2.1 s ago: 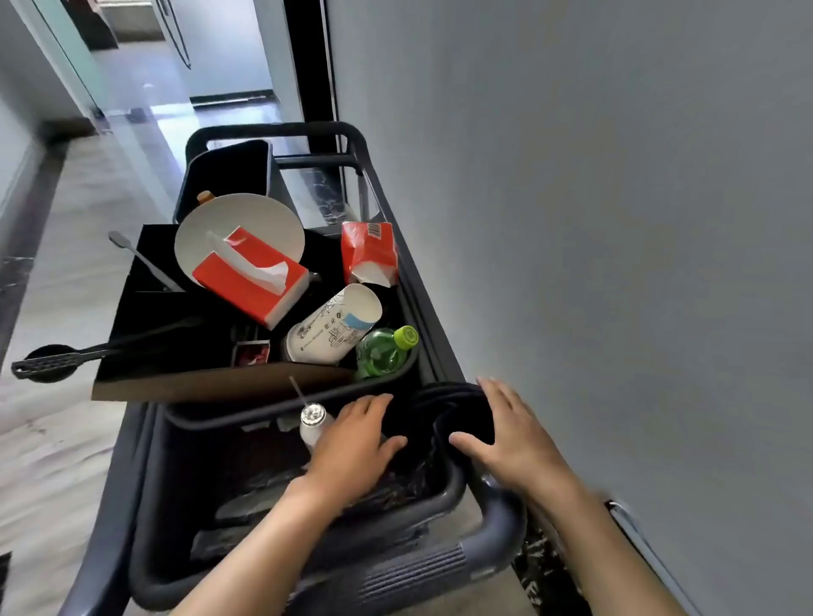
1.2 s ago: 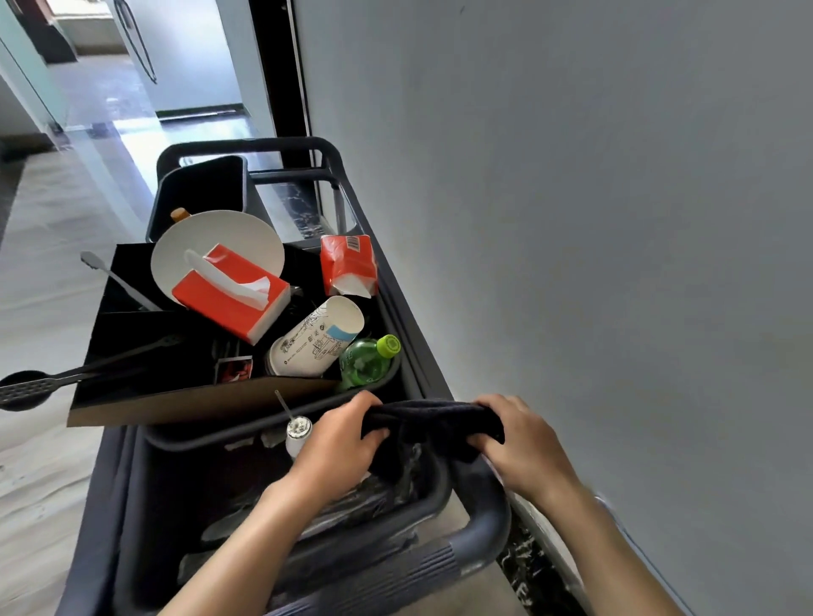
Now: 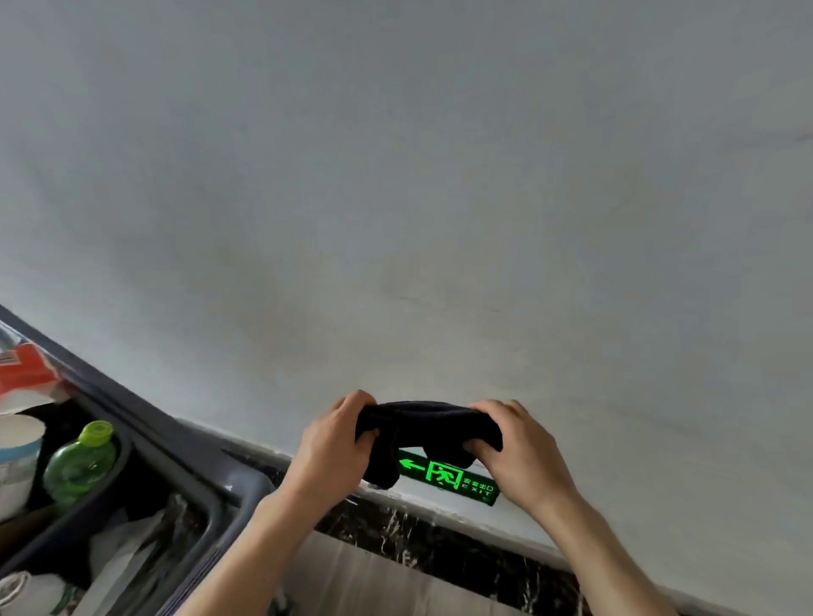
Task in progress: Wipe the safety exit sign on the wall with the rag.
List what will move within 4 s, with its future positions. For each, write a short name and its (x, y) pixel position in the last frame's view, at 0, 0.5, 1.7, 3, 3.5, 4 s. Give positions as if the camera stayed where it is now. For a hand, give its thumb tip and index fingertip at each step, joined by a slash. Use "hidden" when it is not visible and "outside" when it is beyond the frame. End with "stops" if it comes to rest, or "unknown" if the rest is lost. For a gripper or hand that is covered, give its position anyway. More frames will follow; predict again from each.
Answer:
black rag: (427, 425) (515, 446) (459, 468) (450, 499) stops
left hand: (375, 424)/(382, 412) (459, 443)/(465, 430) (434, 470)/(438, 461) (442, 501)/(441, 492) (429, 507)/(447, 498) (408, 459)/(414, 450)
right hand: (471, 438)/(469, 409) (555, 457)/(554, 430) (482, 477)/(487, 461) (458, 494)/(463, 484) (447, 498)/(455, 482) (452, 495)/(456, 485)

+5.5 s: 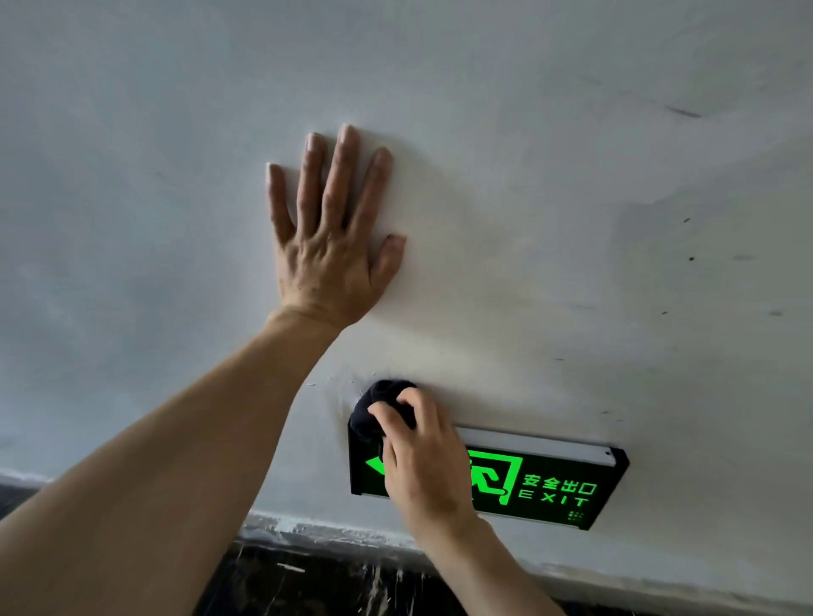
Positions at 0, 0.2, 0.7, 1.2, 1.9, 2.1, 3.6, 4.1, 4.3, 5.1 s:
black rag: (381, 404) (383, 403) (424, 416) (527, 431) (601, 445) (608, 448) (586, 534) (550, 549) (522, 552) (370, 541)
right hand: (391, 447)/(377, 409) (382, 486)/(364, 417) (442, 495)/(419, 432) (547, 494)/(522, 443) (619, 511)/(601, 457) (613, 503)/(609, 452) (580, 541)/(609, 517) (559, 547)/(556, 532) (525, 541)/(522, 519) (372, 546)/(376, 519)

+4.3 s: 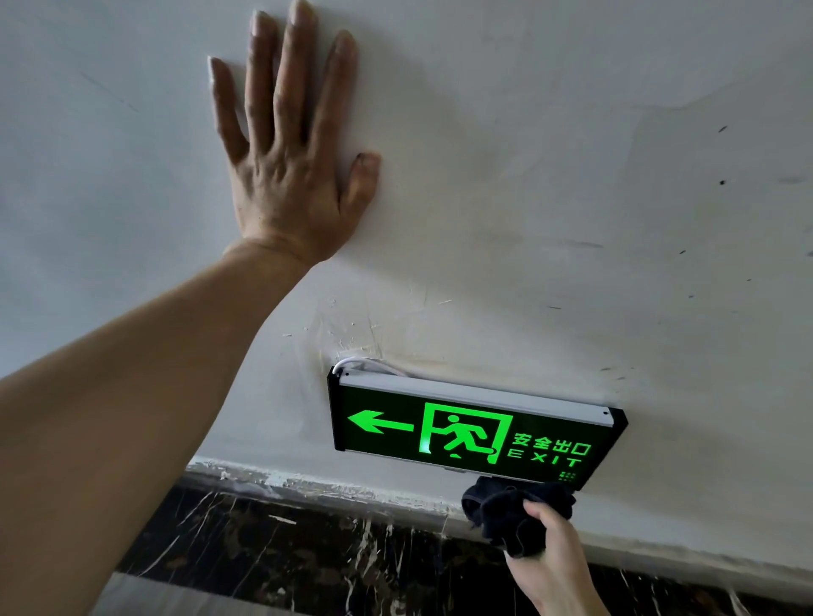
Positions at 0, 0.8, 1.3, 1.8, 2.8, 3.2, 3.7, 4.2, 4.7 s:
black rag: (511, 511) (354, 496) (248, 534) (347, 508) (525, 480) (485, 509) (343, 465) (242, 457) (278, 415)
left hand: (366, 136)/(329, 38) (368, 140)/(333, 53) (372, 141)/(340, 57) (371, 143)/(338, 36) (423, 343)/(413, 274) (495, 554)/(481, 468) (346, 492)/(339, 462) (258, 469)/(239, 454) (297, 424)/(262, 396)
right hand: (514, 500)/(513, 479) (355, 501)/(362, 475) (260, 529)/(243, 500) (350, 519)/(359, 464) (554, 515)/(560, 454) (515, 519)/(499, 466) (560, 258)/(565, 182) (534, 175)/(572, 54) (507, 192)/(540, 87)

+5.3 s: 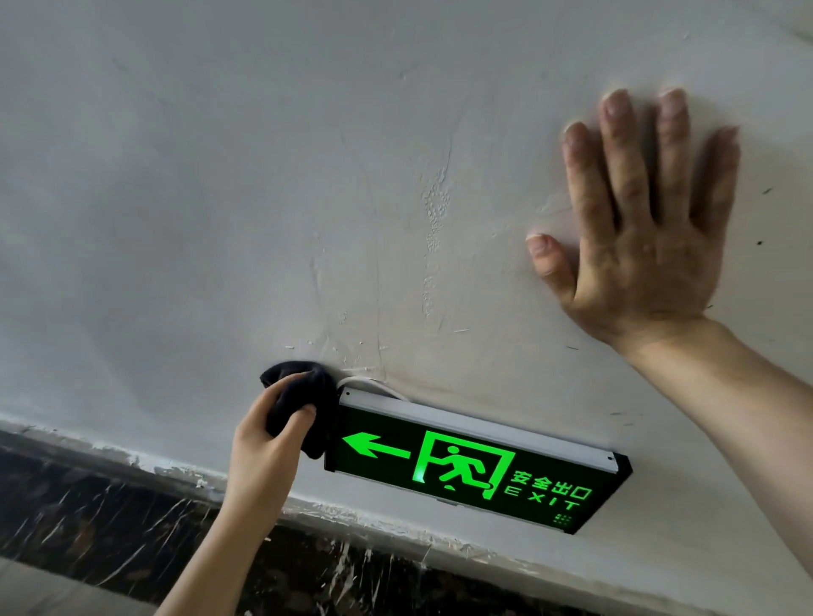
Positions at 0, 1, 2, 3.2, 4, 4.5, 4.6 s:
black rag: (302, 400) (323, 495) (399, 537) (522, 486) (594, 517) (541, 525) (509, 518)
left hand: (310, 410)/(314, 378) (319, 490)/(333, 479) (395, 533)/(391, 519) (566, 518)/(540, 475) (620, 540)/(609, 510) (552, 534)/(544, 518) (523, 525)/(515, 512)

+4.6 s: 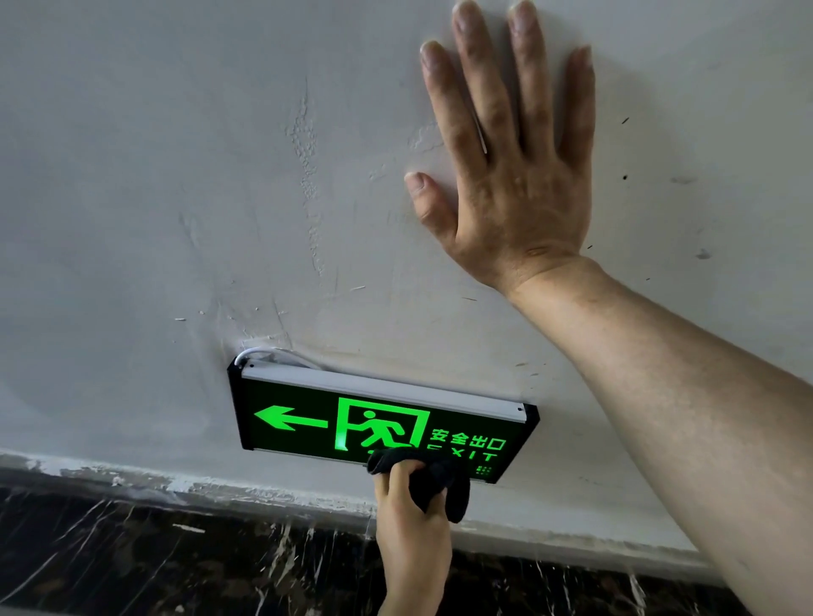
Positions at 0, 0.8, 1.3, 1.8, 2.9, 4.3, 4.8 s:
black rag: (429, 476) (255, 441) (311, 425) (504, 466) (480, 546) (463, 555) hidden
left hand: (445, 482)/(434, 469) (272, 444)/(249, 426) (357, 442)/(327, 413) (524, 483)/(513, 444) (485, 553)/(462, 495) (434, 475)/(462, 447) unknown
right hand: (423, 152)/(451, 45) (427, 158)/(458, 46) (427, 154)/(456, 43) (427, 157)/(456, 50) (423, 157)/(449, 45) (583, 578)/(503, 403) outside

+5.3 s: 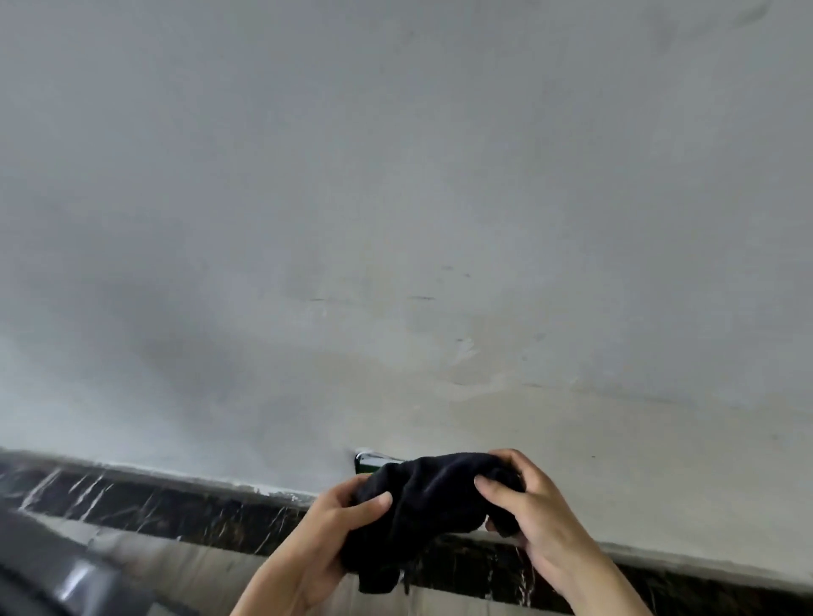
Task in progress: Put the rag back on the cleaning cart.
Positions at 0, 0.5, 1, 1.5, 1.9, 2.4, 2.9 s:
black rag: (426, 502) (388, 604) outside outside outside (54, 569) (48, 581)
left hand: (395, 522)/(401, 492) (300, 590)/(317, 574) outside outside outside outside outside
right hand: (474, 486)/(475, 472) (458, 512)/(450, 501) (282, 527)/(277, 509) outside/(12, 491) (41, 486)/(52, 472) (117, 502)/(125, 496) (117, 506)/(115, 512)

